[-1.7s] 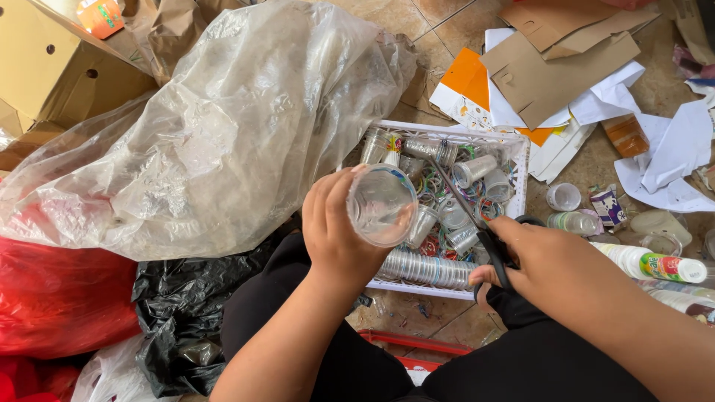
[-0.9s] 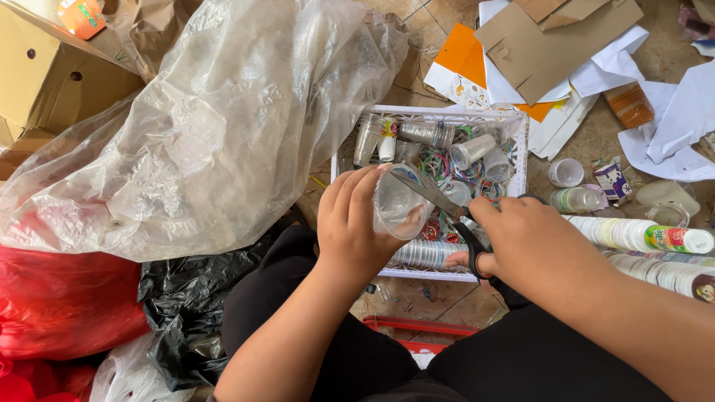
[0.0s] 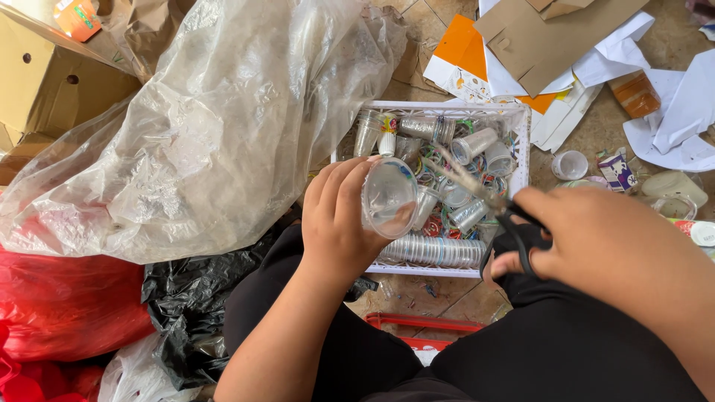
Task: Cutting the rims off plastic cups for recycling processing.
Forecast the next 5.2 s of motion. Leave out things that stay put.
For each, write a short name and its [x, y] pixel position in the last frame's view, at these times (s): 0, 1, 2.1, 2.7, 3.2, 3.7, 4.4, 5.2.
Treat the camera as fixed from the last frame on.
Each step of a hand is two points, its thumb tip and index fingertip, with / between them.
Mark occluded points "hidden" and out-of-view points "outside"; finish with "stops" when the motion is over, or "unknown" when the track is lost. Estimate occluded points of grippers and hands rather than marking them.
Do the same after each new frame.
clear plastic cup: [389, 198] [393, 207] [392, 192] [422, 159] [415, 170] [411, 150] [424, 164] [446, 186]
black-handled scissors: [497, 205] [483, 211] [467, 219] [472, 211] [467, 217] [460, 220] [522, 181] [507, 163]
left hand: [409, 195]/[371, 160] [411, 229]/[394, 168] [404, 202]/[377, 153] [408, 205]/[398, 198] [396, 188]/[412, 175] [372, 164]/[386, 169] [375, 174]/[388, 178] [403, 189]/[397, 194]
right hand: [495, 276]/[543, 225] [503, 253]/[515, 219] [466, 270]/[497, 231] [473, 252]/[508, 226] [490, 251]/[502, 233] [462, 259]/[496, 232] [475, 237]/[491, 200] [479, 211]/[493, 156]

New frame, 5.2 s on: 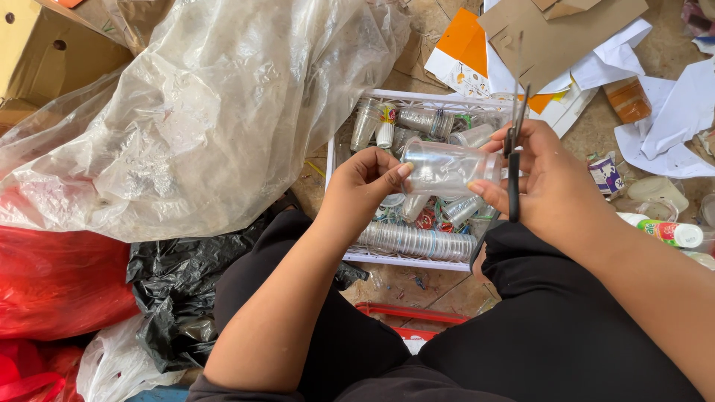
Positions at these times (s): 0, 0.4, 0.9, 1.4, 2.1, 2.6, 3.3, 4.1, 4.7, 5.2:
clear plastic cup: [449, 171] [426, 158] [410, 143] [402, 142] [420, 149] [436, 159] [431, 164] [415, 173] [420, 169] [411, 191]
black-handled scissors: [513, 151] [476, 185] [426, 256] [433, 239] [424, 280] [421, 284] [424, 265] [406, 148] [423, 124] [441, 157]
left hand: [406, 171]/[399, 176] [402, 163]/[389, 170] [411, 162]/[396, 163] [409, 156]/[394, 160] [413, 167]/[402, 168] [423, 170]/[408, 173] [394, 175]/[389, 171] [404, 205]/[403, 199] [416, 200]/[415, 188] [418, 234]/[417, 157]
right hand: [480, 198]/[498, 144] [464, 221]/[493, 161] [433, 317]/[448, 264] [429, 298]/[442, 245] [459, 339]/[429, 270] [453, 333]/[435, 265] [452, 319]/[443, 261] [414, 201]/[425, 150] [433, 182]/[434, 139] [449, 204]/[439, 162]

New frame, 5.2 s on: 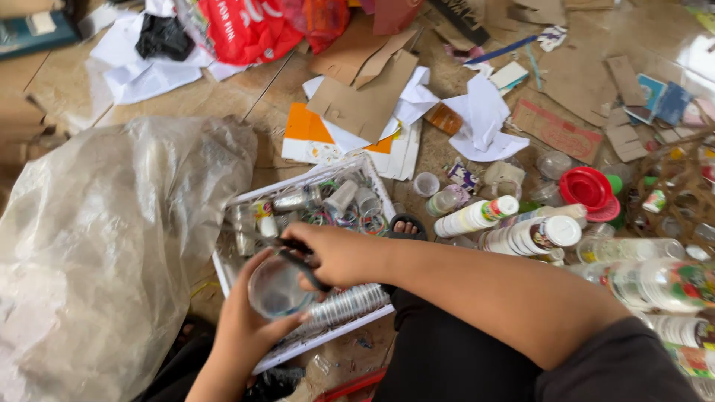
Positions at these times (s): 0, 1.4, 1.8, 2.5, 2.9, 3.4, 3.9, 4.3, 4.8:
clear plastic cup: [278, 286] [203, 281] [206, 285] [235, 271] [249, 281] [246, 282] [249, 301] [248, 304] [216, 312]
black-handled scissors: [284, 248] [311, 289] [314, 280] [318, 245] [319, 249] [320, 247] [343, 251] [343, 271] [320, 304]
left hand: [304, 321]/[270, 254] [211, 277]/[182, 259] [210, 261]/[177, 277] [262, 266]/[191, 258] [271, 267]/[209, 265] [274, 277]/[206, 261] [281, 306]/[223, 269] [283, 302]/[213, 273] [250, 281]/[172, 312]
right hand: [309, 285]/[287, 252] [315, 352]/[341, 302] [315, 331]/[341, 285] [359, 278]/[341, 238] [367, 279]/[337, 231] [360, 264]/[335, 231] [391, 259]/[359, 242] [361, 320]/[372, 287] [362, 336]/[365, 321]

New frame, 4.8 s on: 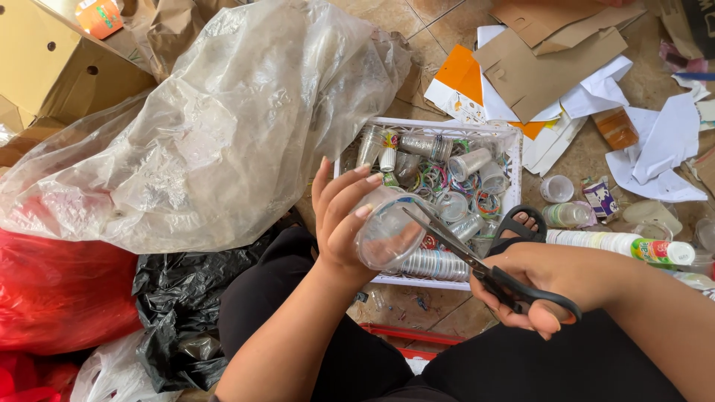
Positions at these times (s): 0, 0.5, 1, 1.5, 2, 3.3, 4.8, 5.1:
clear plastic cup: [390, 229] [384, 235] [385, 233] [388, 204] [410, 175] [391, 157] [372, 160] [384, 162]
black-handled scissors: [480, 270] [481, 265] [483, 270] [476, 245] [477, 223] [464, 237] [466, 244] [469, 232]
left hand: [420, 215]/[367, 210] [420, 222]/[359, 212] [417, 213]/[358, 216] [424, 200]/[364, 174] [396, 205]/[359, 173] [384, 195]/[382, 194] [392, 207]/[386, 202] [394, 209]/[391, 206]
right hand: [551, 327]/[506, 309] [550, 315]/[507, 303] [528, 338]/[505, 307] [489, 305]/[497, 282] [473, 271]/[493, 258] [475, 268]/[485, 246] [478, 278]/[478, 251] [487, 263]/[501, 236]

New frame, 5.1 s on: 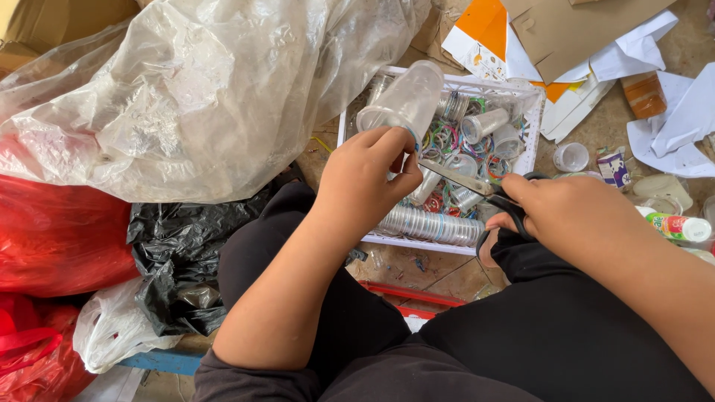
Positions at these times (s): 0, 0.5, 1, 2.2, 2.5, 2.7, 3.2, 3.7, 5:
clear plastic cup: [403, 105] [460, 161] [480, 182] [486, 179] [485, 194] [479, 188] [481, 185] [481, 183] [489, 183]
black-handled scissors: [487, 191] [560, 137] [536, 134] [529, 134] [525, 140] [526, 137] [526, 136] [527, 133] [541, 128]
left hand: [410, 161]/[407, 157] [428, 189]/[424, 186] [445, 194]/[450, 193] [455, 180]/[460, 181] [460, 184]/[458, 190] [448, 177]/[445, 186] [453, 193]/[450, 192] [446, 199]/[457, 188] [472, 211]/[448, 190]
right hand: [503, 224]/[523, 196] [508, 188]/[525, 154] [502, 161]/[495, 159] [507, 164]/[498, 165] [499, 183]/[501, 170] [497, 174]/[495, 170] [500, 172]/[499, 169] [503, 166]/[496, 166] [520, 168]/[505, 157]

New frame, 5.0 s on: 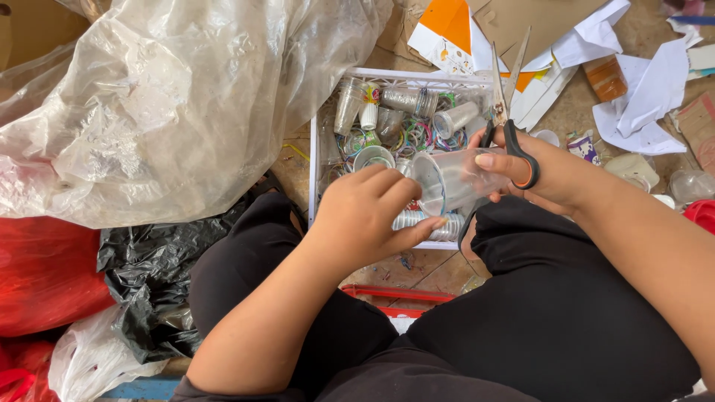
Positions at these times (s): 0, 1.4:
clear plastic cup: [458, 179] [466, 160]
black-handled scissors: [502, 119] [525, 111]
left hand: [440, 213]/[413, 195] [436, 202]/[444, 193]
right hand: [486, 162]/[471, 151] [489, 160]/[485, 137]

